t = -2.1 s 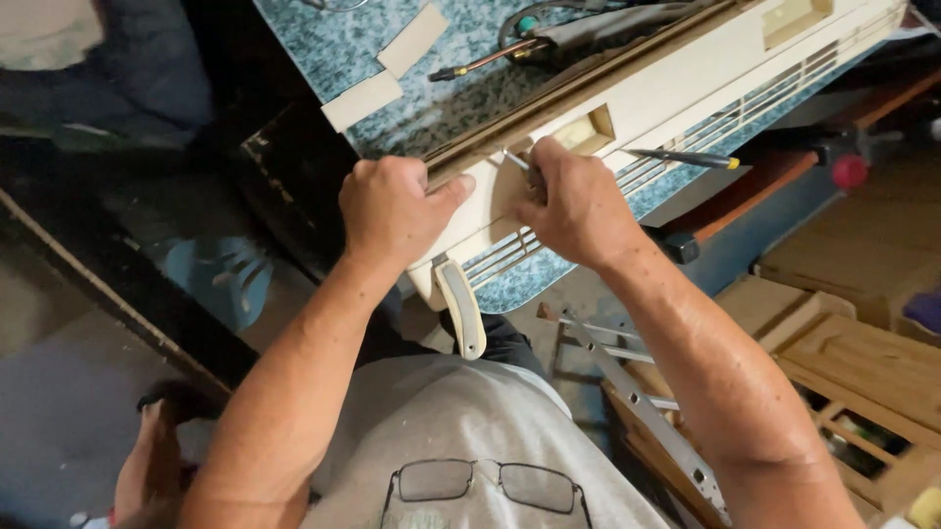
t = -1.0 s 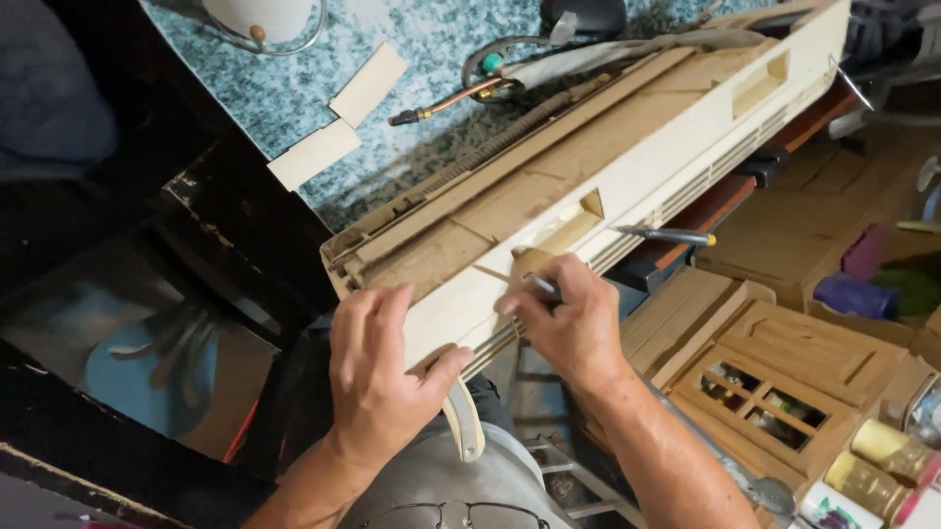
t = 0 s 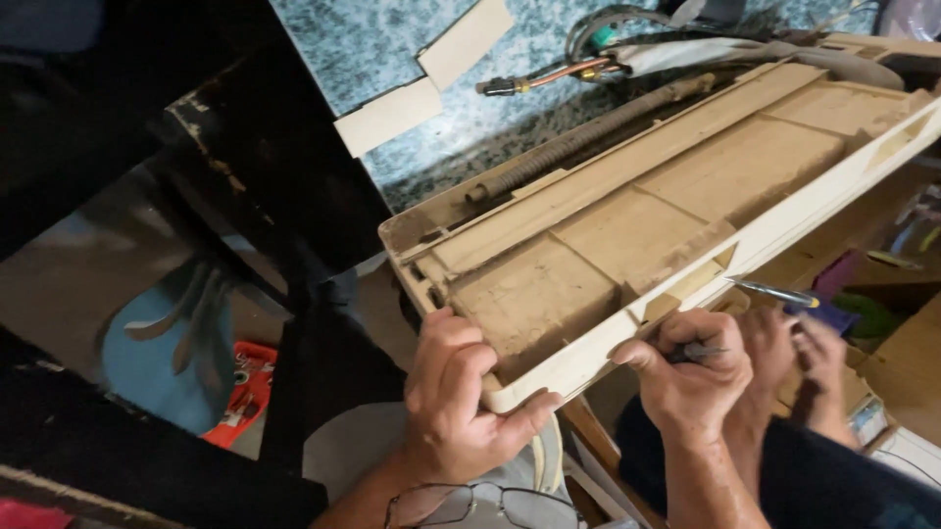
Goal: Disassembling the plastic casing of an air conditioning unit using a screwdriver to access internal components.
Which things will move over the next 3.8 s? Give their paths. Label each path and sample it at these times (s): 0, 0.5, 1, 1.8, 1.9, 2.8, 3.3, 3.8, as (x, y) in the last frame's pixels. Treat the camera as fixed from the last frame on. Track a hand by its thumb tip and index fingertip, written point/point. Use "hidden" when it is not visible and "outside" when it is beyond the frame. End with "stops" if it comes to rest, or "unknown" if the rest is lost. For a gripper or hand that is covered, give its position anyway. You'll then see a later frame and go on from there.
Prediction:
cream plastic air conditioner unit: (669, 220) (634, 232) (628, 246) (635, 325) (658, 331) (724, 250) (727, 237) (742, 228)
small metal screwdriver: (694, 351) (710, 345) (716, 312) (724, 268) (724, 276) (679, 283) (685, 289) (703, 306)
left hand: (560, 401)/(493, 363) (495, 404)/(417, 326) (410, 297)/(407, 286) (483, 366)/(463, 310) (511, 363)/(456, 337) (427, 262)/(421, 272) (425, 280)/(426, 285) (478, 299)/(453, 288)
right hand: (615, 353)/(671, 346) (621, 344)/(681, 339) (628, 310)/(682, 319) (620, 273)/(689, 273) (621, 280)/(686, 285) (622, 320)/(658, 283) (628, 340)/(668, 307) (647, 367)/(689, 332)

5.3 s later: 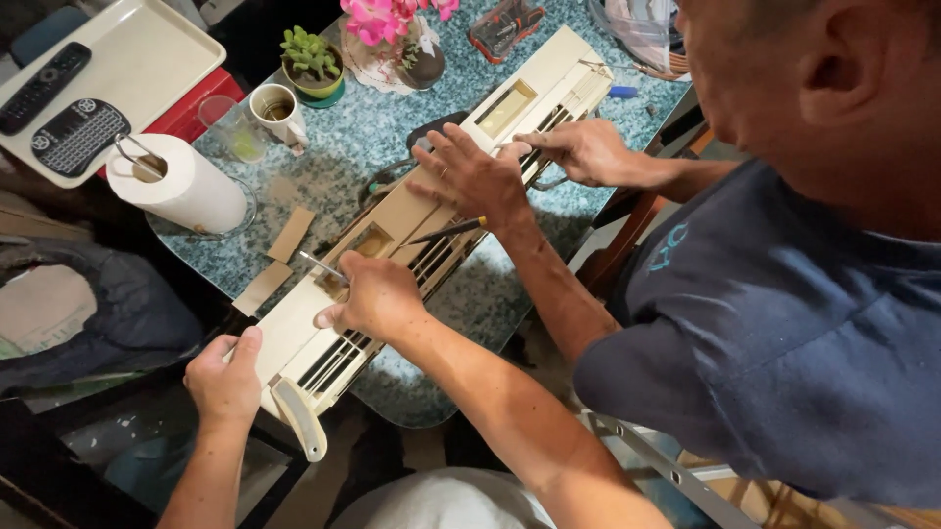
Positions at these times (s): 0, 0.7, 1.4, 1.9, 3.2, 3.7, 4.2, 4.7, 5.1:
cream plastic air conditioner unit: (426, 223) (419, 229) (425, 225) (424, 222) (418, 235) (403, 239) (408, 243) (403, 244) (399, 252)
small metal screwdriver: (326, 269) (328, 267) (327, 267) (321, 264) hidden (449, 250) (451, 264) (449, 246) (446, 242)
black screwdriver with yellow cap: (453, 229) (453, 229) (453, 229) (453, 229) (447, 228) (431, 244) (431, 258) (429, 248) (428, 241)
left hand: (257, 331)/(248, 342) (258, 328)/(250, 339) (258, 327)/(250, 337) (255, 325)/(248, 337) (261, 317)/(257, 325) (259, 312)/(257, 319) (261, 313)/(258, 321) (264, 312)/(264, 317) (317, 313)/(272, 310)
right hand: (315, 325)/(345, 289) (313, 326)/(344, 291) (315, 327)/(345, 288) (314, 322)/(342, 288) (460, 229)/(469, 230) (448, 255)/(457, 244) (449, 260)/(457, 253) (452, 252)/(453, 245) (447, 242)/(453, 245)

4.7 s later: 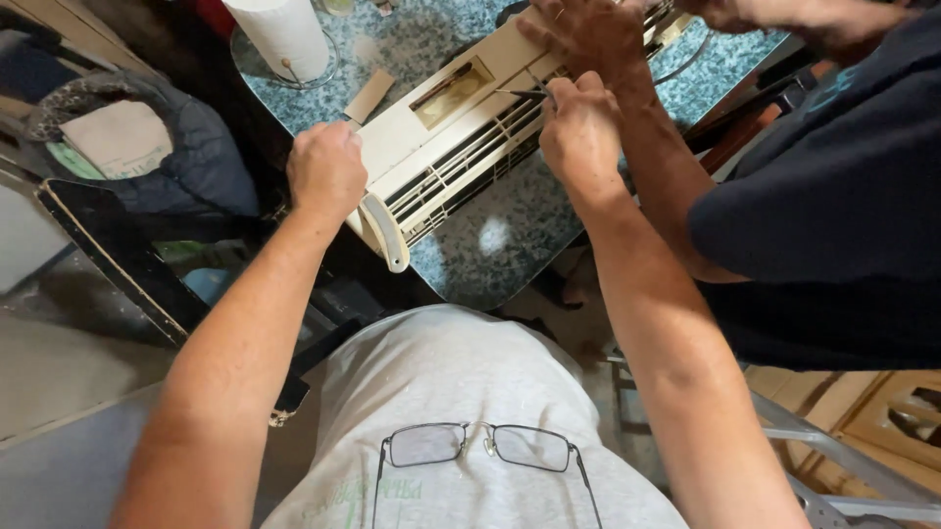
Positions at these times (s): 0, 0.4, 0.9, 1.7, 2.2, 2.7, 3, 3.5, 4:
cream plastic air conditioner unit: (500, 91) (497, 93) (494, 91) (503, 87) (497, 77) (482, 71) (472, 62) (478, 64) (487, 70)
small metal screwdriver: (550, 97) (546, 95) (555, 79) (479, 157) (455, 135) (445, 133) (445, 129) (442, 127) (449, 124)
black screwdriver with yellow cap: (529, 94) (528, 89) (530, 85) (562, 85) stops
left hand: (353, 139)/(350, 147) (408, 141)/(361, 138) (410, 137)/(361, 153) (416, 143)/(366, 156) (408, 138)/(367, 152) (405, 145)/(373, 155) (401, 140)/(369, 149) (402, 136)/(365, 147) (409, 136)/(366, 147)
right hand: (552, 103)/(553, 98) (547, 93)/(552, 99) (548, 80)/(552, 68) (487, 178)/(482, 154) (472, 152)/(459, 138) (465, 138)/(458, 139) (469, 144)/(451, 125) (460, 146)/(445, 123) (465, 132)/(452, 121)

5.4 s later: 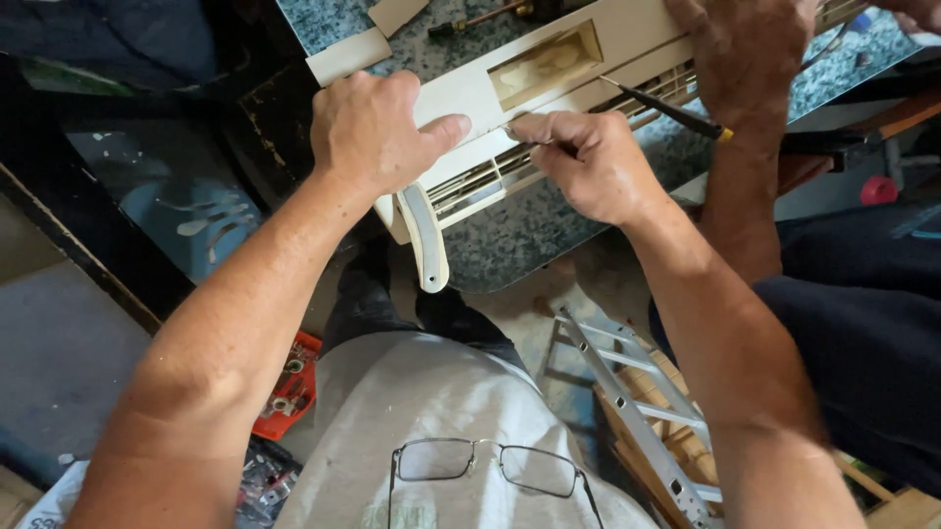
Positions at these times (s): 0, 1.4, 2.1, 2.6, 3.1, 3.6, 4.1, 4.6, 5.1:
small metal screwdriver: (510, 131) (512, 130) (514, 133) (508, 150) (470, 156) (471, 147) (471, 151) (464, 151) (470, 155)
right hand: (539, 147)/(511, 132) (542, 139)/(523, 141) (537, 153)/(514, 132) (529, 179)/(518, 150) (498, 190)/(480, 158) (497, 169)/(483, 154) (499, 159)/(493, 169) (486, 191)/(472, 154) (495, 167)/(491, 173)

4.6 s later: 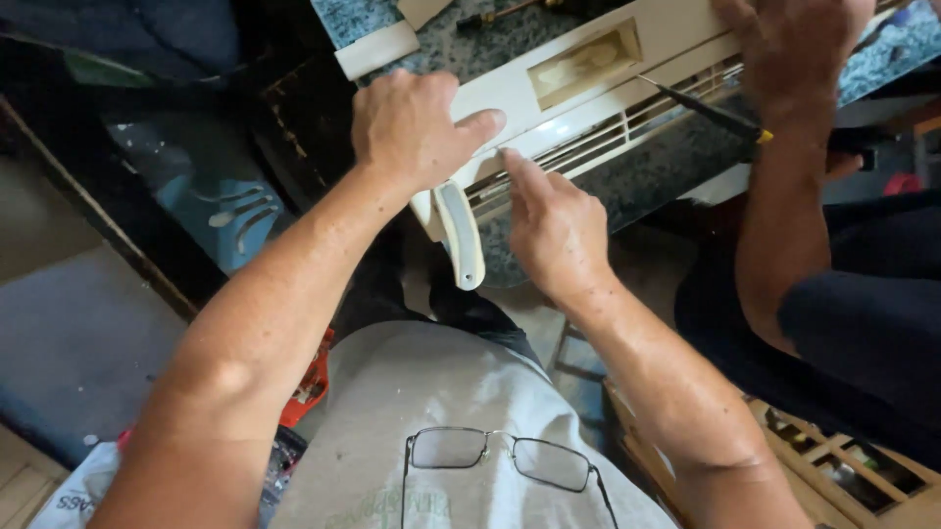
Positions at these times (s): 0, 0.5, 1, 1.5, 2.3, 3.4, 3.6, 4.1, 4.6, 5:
cream plastic air conditioner unit: (640, 73) (642, 79) (640, 71) (642, 75) (644, 67) (623, 81) (601, 95) (576, 99) stops
small metal screwdriver: (501, 151) (508, 155) (514, 165) (519, 148) (516, 141) (516, 139) (520, 150) stops
left hand: (503, 113)/(443, 113) (503, 115)/(441, 111) (500, 110)/(441, 104) (501, 108)/(438, 106) (500, 108)/(442, 104) (498, 98)/(432, 106) (494, 95)/(425, 106) (491, 92)/(420, 105) stops
right hand: (522, 191)/(510, 154) (533, 167)/(528, 173) (543, 202)/(530, 177) (542, 166)/(530, 154) (527, 184)/(519, 144) (522, 170)/(525, 142) (521, 169)/(538, 166) (525, 174)/(537, 185) stops

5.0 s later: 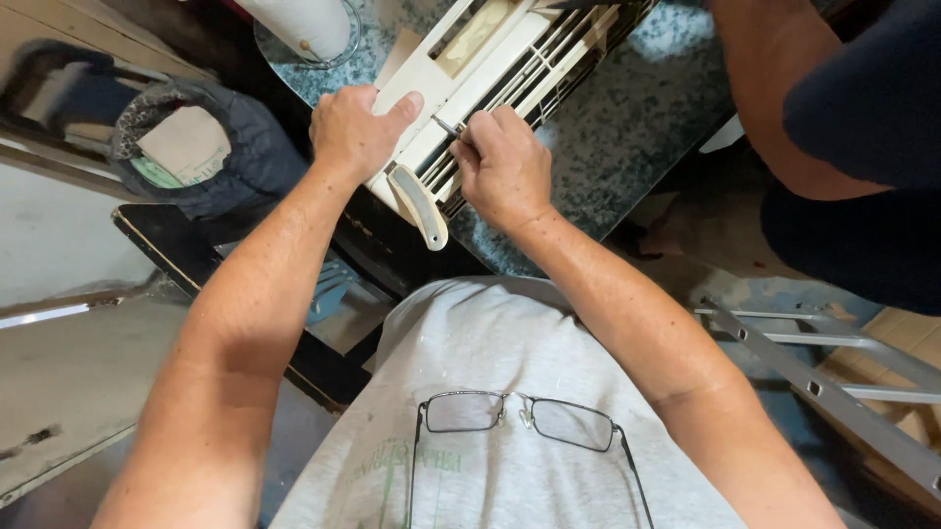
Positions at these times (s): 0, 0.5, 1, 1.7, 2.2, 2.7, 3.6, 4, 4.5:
cream plastic air conditioner unit: (500, 71) (527, 38) (531, 19) (527, 41) (526, 40) (523, 35) (520, 41) stops
small metal screwdriver: (448, 129) (454, 122) (459, 121) (461, 121) (461, 120) (469, 119) (448, 128) stops
left hand: (417, 93)/(368, 128) (418, 82)/(381, 121) (424, 72)/(371, 102) (418, 68)/(372, 105) (418, 67)/(382, 120) (421, 66)/(373, 100) (423, 65)/(376, 92) stops
right hand: (463, 146)/(478, 150) (476, 131)/(477, 136) (477, 124)/(478, 124) (482, 120)/(479, 123) (487, 120)/(486, 122) (481, 125)/(492, 123) (469, 126)/(482, 138) (467, 141)/(480, 140) (471, 138)/(482, 140)

